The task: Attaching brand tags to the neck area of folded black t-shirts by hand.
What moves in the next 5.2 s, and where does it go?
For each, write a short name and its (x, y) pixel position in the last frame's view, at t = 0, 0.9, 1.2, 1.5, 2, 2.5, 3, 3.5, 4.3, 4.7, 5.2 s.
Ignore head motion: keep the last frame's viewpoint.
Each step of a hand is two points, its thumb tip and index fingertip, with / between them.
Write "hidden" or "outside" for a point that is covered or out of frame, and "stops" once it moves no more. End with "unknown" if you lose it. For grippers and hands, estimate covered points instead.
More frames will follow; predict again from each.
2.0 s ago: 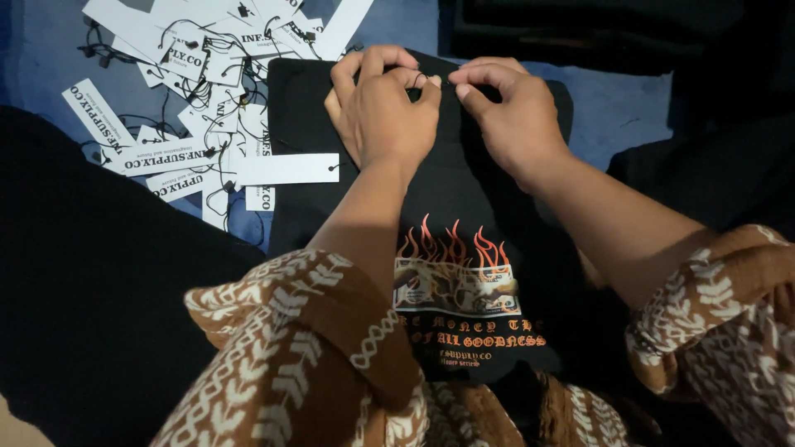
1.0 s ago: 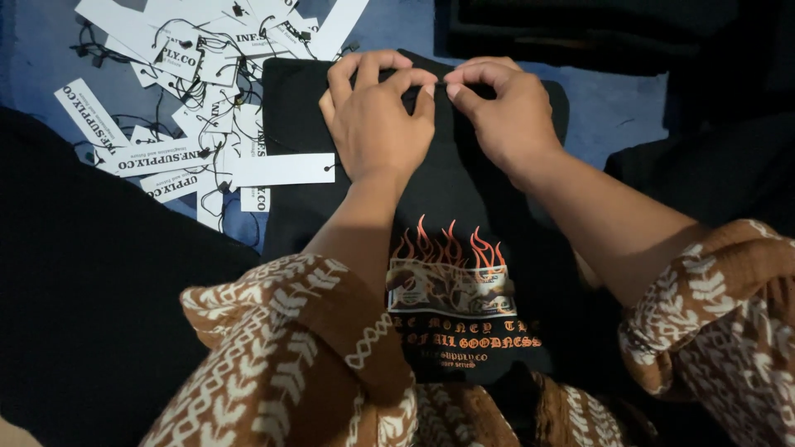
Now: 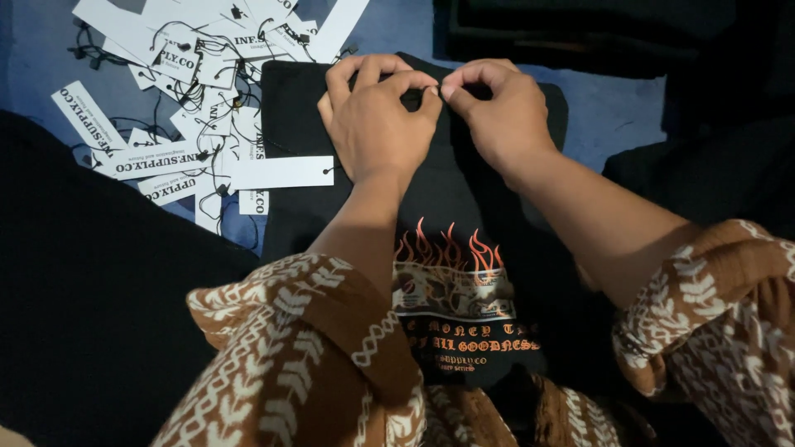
white brand hang tag with black string: (282, 173) (282, 172) (284, 171) (285, 173) (285, 171) (286, 170) (284, 168) (362, 125) (392, 133) (401, 127) (414, 162)
left hand: (430, 92)/(429, 94) (438, 88)/(433, 90) (436, 86)/(432, 93) (433, 91)/(430, 93) (429, 90)/(432, 87) (433, 88)/(434, 87) (429, 86)/(431, 86) (412, 98)/(417, 99) (418, 153)/(387, 117) (390, 132)/(394, 122) (409, 148)/(387, 123)
right hand: (453, 96)/(451, 95) (449, 91)/(449, 93) (454, 87)/(451, 88) (453, 91)/(448, 98) (448, 94)/(452, 93) (456, 87)/(459, 86) (461, 81)/(459, 80) (562, 77)/(575, 74) (526, 133)/(523, 127) (528, 137)/(527, 131) (543, 134)/(537, 122)

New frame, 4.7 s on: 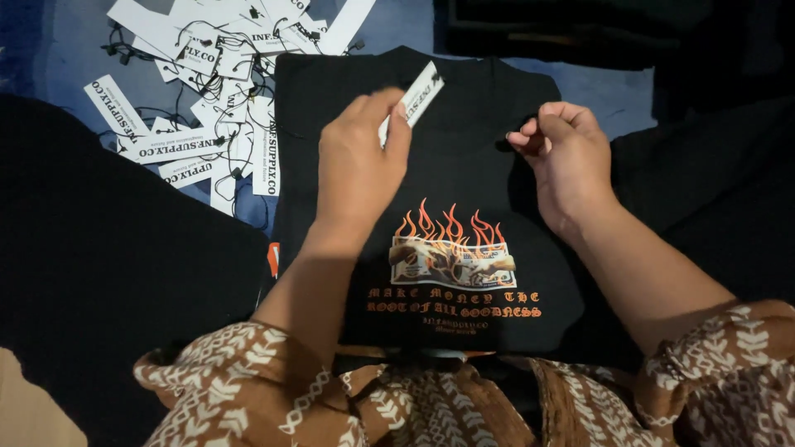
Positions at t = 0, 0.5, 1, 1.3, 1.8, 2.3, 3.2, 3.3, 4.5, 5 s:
white brand hang tag with black string: (411, 104) (425, 141) (426, 117) (438, 113) (432, 115) (427, 105) (427, 101) (427, 100) (433, 94) (430, 90)
left hand: (398, 109)/(403, 99) (418, 127)/(395, 100) (441, 170)/(427, 95) (461, 161)/(441, 108) (458, 170)/(430, 98) (439, 118)/(433, 88) (434, 117)/(434, 89) (432, 117)/(435, 89) (430, 111)/(438, 90) (423, 107)/(437, 87)
right hand: (548, 113)/(548, 107) (565, 110)/(558, 97) (568, 103)/(570, 97) (516, 126)/(509, 115) (486, 140)/(493, 134) (484, 132)/(461, 107) (420, 148)/(428, 135) (422, 150)/(434, 136) (414, 141)/(448, 148) (422, 151)/(450, 134)

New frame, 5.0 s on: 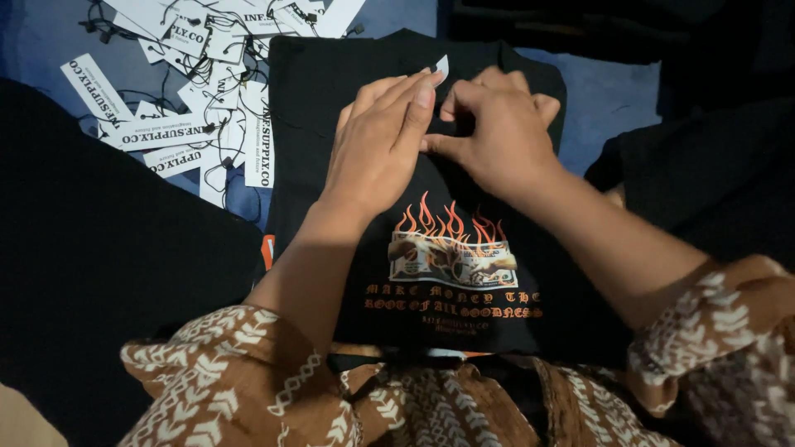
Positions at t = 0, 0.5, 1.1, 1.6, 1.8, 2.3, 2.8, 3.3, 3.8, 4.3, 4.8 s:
white brand hang tag with black string: (435, 82) (435, 82) (433, 78) (433, 75) (436, 88) (440, 103) (434, 105) (433, 103) (432, 107) stops
left hand: (429, 99)/(441, 79) (433, 103)/(440, 80) (423, 97)/(435, 78) (426, 93)/(433, 76) (438, 105)/(433, 73) (440, 119)/(433, 86) (458, 135)/(442, 100) (439, 114)/(436, 104) (433, 118)/(438, 102) (427, 130)/(439, 94) (431, 137)/(442, 96)
right hand: (426, 144)/(454, 127) (443, 154)/(435, 116) (442, 155)/(435, 118) (435, 148)/(446, 84) (437, 147)/(444, 96) (446, 150)/(446, 127) (447, 154)/(445, 146) (443, 152)/(439, 128) (436, 152)/(445, 124) (469, 114)/(467, 89) (473, 71)/(472, 71)

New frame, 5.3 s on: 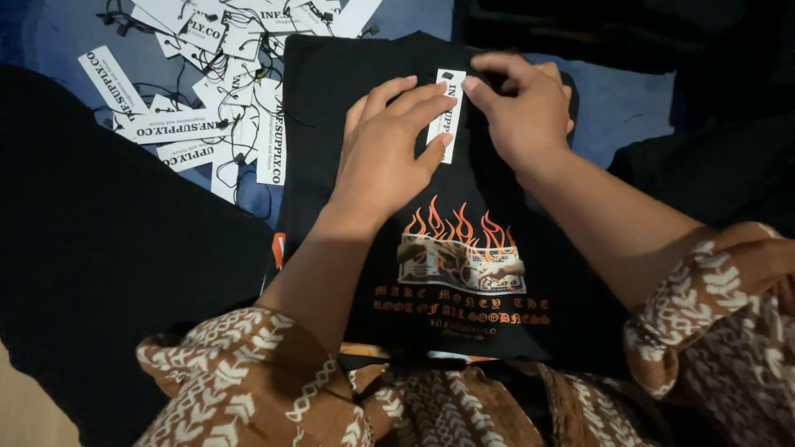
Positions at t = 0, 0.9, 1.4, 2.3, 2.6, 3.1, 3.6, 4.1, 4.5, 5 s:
white brand hang tag with black string: (445, 117) (448, 113) (447, 114) (442, 115) (438, 92) (439, 98) (438, 112) (438, 117) stops
left hand: (441, 142)/(451, 103) (440, 140)/(453, 102) (442, 140)/(453, 102) (466, 165)/(445, 104) (430, 108)/(439, 95) (437, 114)/(440, 103) (457, 140)/(442, 108) (458, 151)/(444, 116) (463, 153)/(443, 117) (444, 145)/(441, 97)
right hand: (471, 86)/(476, 69) (502, 65)/(487, 73) (470, 86)/(479, 73) (478, 134)/(482, 100) (470, 145)/(456, 108) (472, 157)/(447, 108) (482, 164)/(450, 134) (484, 167)/(446, 139) (478, 147)/(484, 110) (476, 128)/(496, 72)

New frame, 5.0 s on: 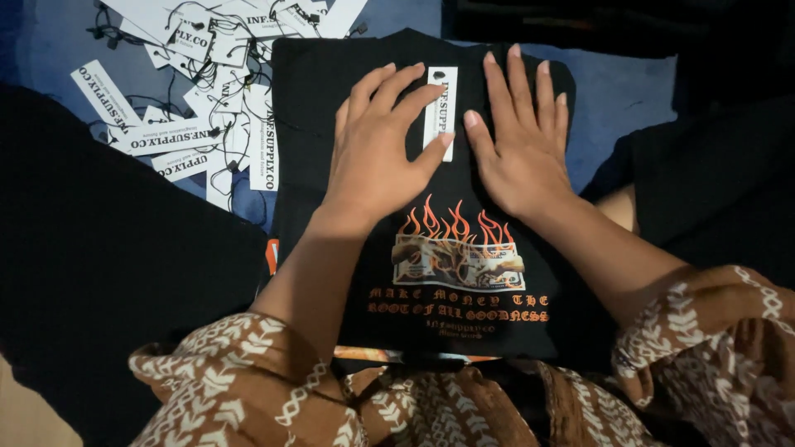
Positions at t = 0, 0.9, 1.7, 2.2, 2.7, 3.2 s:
white brand hang tag with black string: (440, 114) (438, 115) (438, 115) (438, 115) (437, 116) (432, 89)
left hand: (442, 139)/(437, 89) (299, 69)/(215, 79) (351, 99)/(281, 77) (421, 118)/(382, 61) (458, 171)/(437, 100) (428, 111)/(435, 95)
right hand: (474, 121)/(494, 63) (474, 122)/(489, 69) (474, 126)/(489, 75) (468, 132)/(497, 78) (477, 142)/(471, 93) (487, 152)/(449, 94)

